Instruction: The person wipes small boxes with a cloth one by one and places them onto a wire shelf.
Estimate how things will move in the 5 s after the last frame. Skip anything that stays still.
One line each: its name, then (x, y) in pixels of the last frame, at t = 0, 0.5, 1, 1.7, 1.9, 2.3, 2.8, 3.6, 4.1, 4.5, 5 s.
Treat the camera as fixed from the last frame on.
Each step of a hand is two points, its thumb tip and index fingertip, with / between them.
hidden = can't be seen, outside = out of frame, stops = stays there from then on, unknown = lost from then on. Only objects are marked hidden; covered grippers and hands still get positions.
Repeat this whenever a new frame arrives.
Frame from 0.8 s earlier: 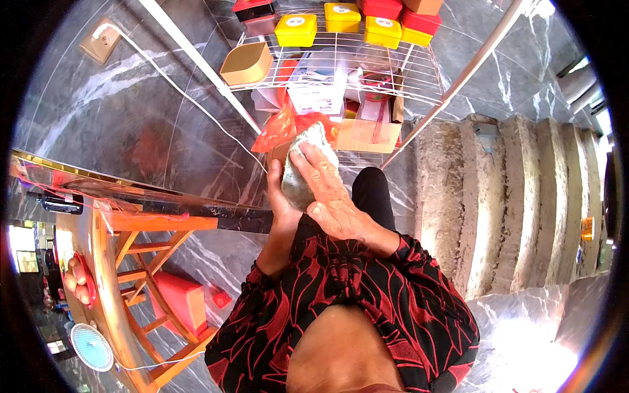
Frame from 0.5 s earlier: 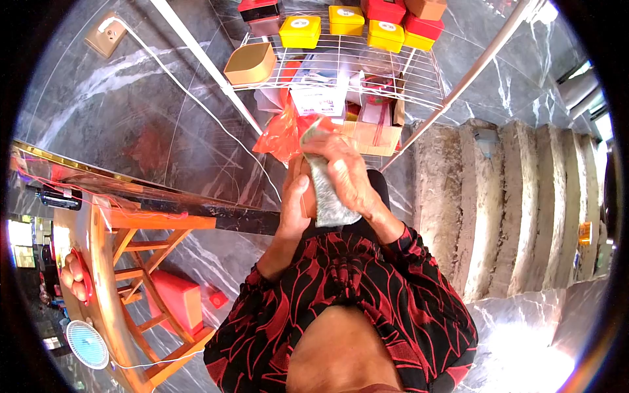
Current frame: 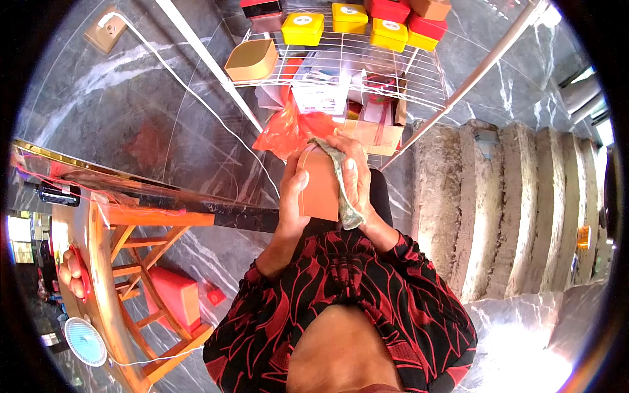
tan rounded tin box: (319, 183) (325, 190) (332, 182) (319, 175) (305, 165) (316, 181) (325, 186) (331, 173) (319, 171) (320, 173) (321, 176)
pale green patterned cloth: (345, 189) (345, 187) (363, 190) (350, 210) (350, 205) (349, 205) (356, 193) (359, 196) (354, 187) (315, 190) (339, 182)
left hand: (302, 173)/(312, 147) (307, 180)/(319, 151) (318, 197)/(311, 149) (324, 213)/(281, 159) (300, 194)/(271, 148) (289, 168)/(305, 152) (301, 181)/(313, 155) (335, 191)/(314, 151) (291, 167)/(307, 155) (313, 173)/(325, 163) (304, 175)/(322, 162)
right hand: (351, 157)/(333, 143) (361, 147)/(332, 150) (363, 145)/(339, 149) (329, 178)/(320, 168) (335, 165)/(323, 172) (333, 175)/(325, 153) (345, 150)/(334, 132) (369, 149)/(346, 156) (385, 138)/(364, 155) (285, 172)/(289, 149) (336, 142)/(330, 139)

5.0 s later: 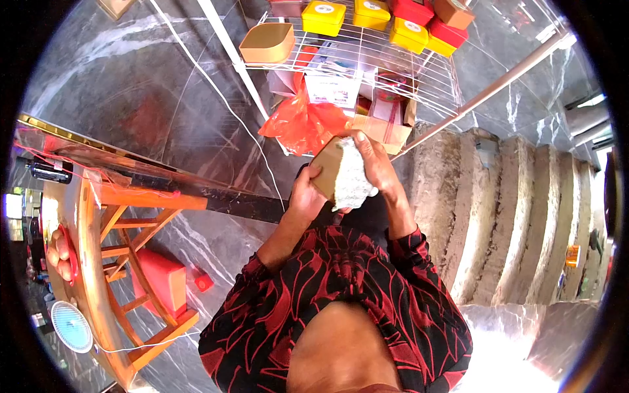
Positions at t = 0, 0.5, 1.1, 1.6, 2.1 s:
tan rounded tin box: (332, 169) (341, 186) (265, 28) stops
pale green patterned cloth: (352, 177) (361, 167) (365, 208) (370, 211) (364, 215)
left hand: (316, 167)/(334, 155) (319, 173)/(334, 160) (248, 22)/(241, 35) (251, 12)/(235, 38) (255, 22)/(230, 38)
right hand: (355, 136)/(345, 133) (355, 137)/(335, 146) (352, 200)/(352, 201) (361, 204)/(361, 206) (357, 205)/(353, 206)

